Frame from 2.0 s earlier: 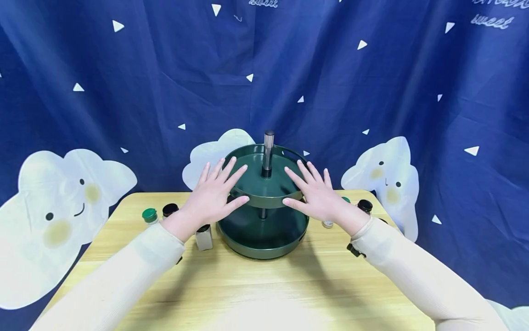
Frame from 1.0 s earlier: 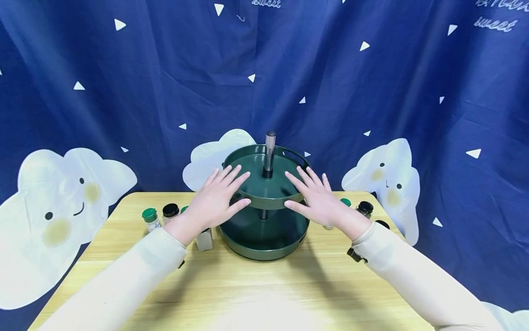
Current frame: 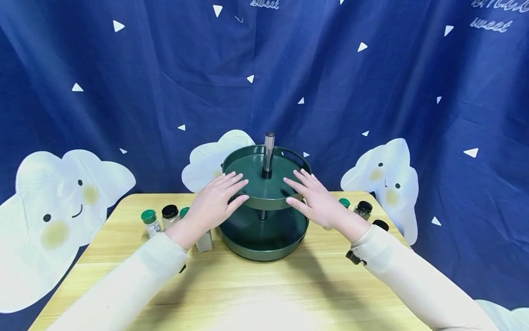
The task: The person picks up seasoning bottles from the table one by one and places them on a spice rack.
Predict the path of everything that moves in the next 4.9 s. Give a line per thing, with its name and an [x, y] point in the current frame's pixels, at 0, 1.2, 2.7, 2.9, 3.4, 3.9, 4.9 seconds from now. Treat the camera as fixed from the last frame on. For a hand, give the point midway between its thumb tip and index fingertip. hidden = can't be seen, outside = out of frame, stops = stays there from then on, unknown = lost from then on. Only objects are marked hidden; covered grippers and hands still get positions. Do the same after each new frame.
right hand: [284, 190] [293, 189] [326, 189] [329, 190] [334, 194] [338, 199] [356, 206]

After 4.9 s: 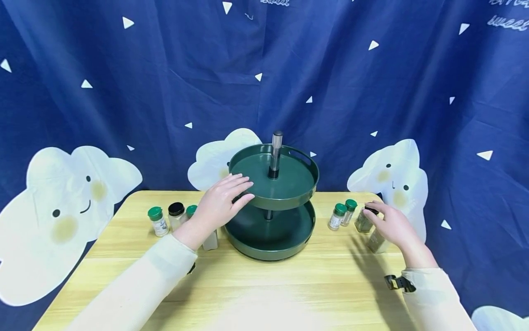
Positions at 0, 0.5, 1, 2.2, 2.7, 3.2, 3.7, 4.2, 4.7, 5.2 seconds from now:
black-capped jar of beige seasoning: [378, 240] [378, 240] [378, 240] [378, 238] [377, 238] [376, 239] [374, 236] [373, 229] [373, 225] [368, 220]
right hand: [364, 208] [369, 211] [376, 218] [378, 226] [378, 228] [377, 230] [374, 226] [373, 219] [371, 215] [367, 210]

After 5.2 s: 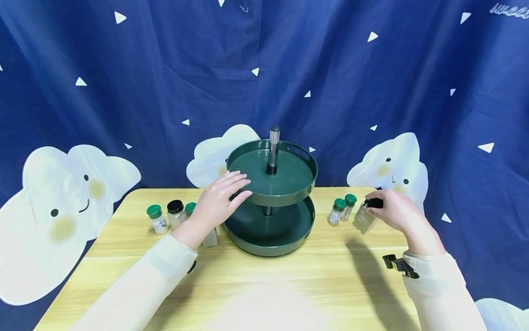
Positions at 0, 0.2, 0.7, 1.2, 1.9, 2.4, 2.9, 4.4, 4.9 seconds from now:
black-capped jar of beige seasoning: [366, 216] [363, 213] [359, 209] [357, 203] [353, 185] [349, 174] [346, 163] [314, 149] [305, 150]
right hand: [366, 206] [364, 202] [359, 197] [357, 190] [353, 173] [350, 161] [349, 151] [316, 139] [306, 140]

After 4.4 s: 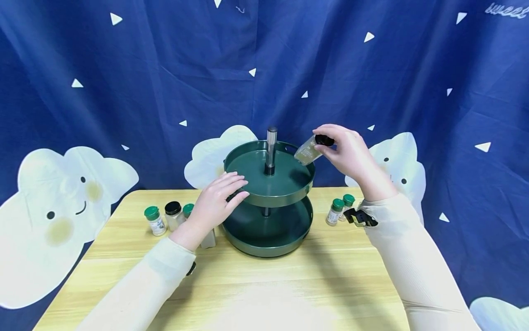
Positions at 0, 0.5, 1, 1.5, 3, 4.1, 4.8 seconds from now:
black-capped jar of beige seasoning: [311, 150] [303, 151] [296, 155] [290, 160] stops
right hand: [313, 139] [303, 140] [294, 145] [287, 149] [278, 144] [278, 144] [282, 141]

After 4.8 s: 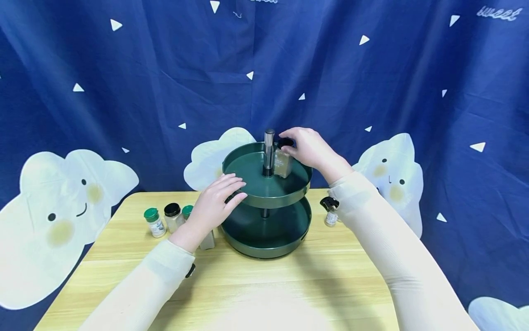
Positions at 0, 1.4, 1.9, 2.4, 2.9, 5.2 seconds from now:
right hand: [279, 142] [297, 151] [304, 157] [315, 165] [326, 170] [356, 195]

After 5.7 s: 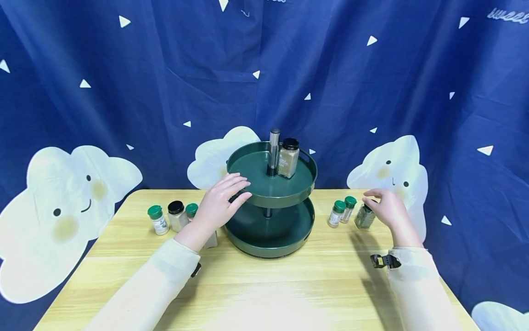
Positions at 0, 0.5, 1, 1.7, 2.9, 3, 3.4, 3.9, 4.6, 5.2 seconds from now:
black-capped jar of dark green seasoning: [366, 215] [366, 215] [366, 215] [366, 216] [364, 215] [364, 215] [364, 217] [368, 216] [369, 209] [369, 203]
right hand: [363, 196] [368, 196] [370, 197] [368, 201] [366, 204] [366, 204] [367, 205] [371, 202] [373, 195] [373, 187]

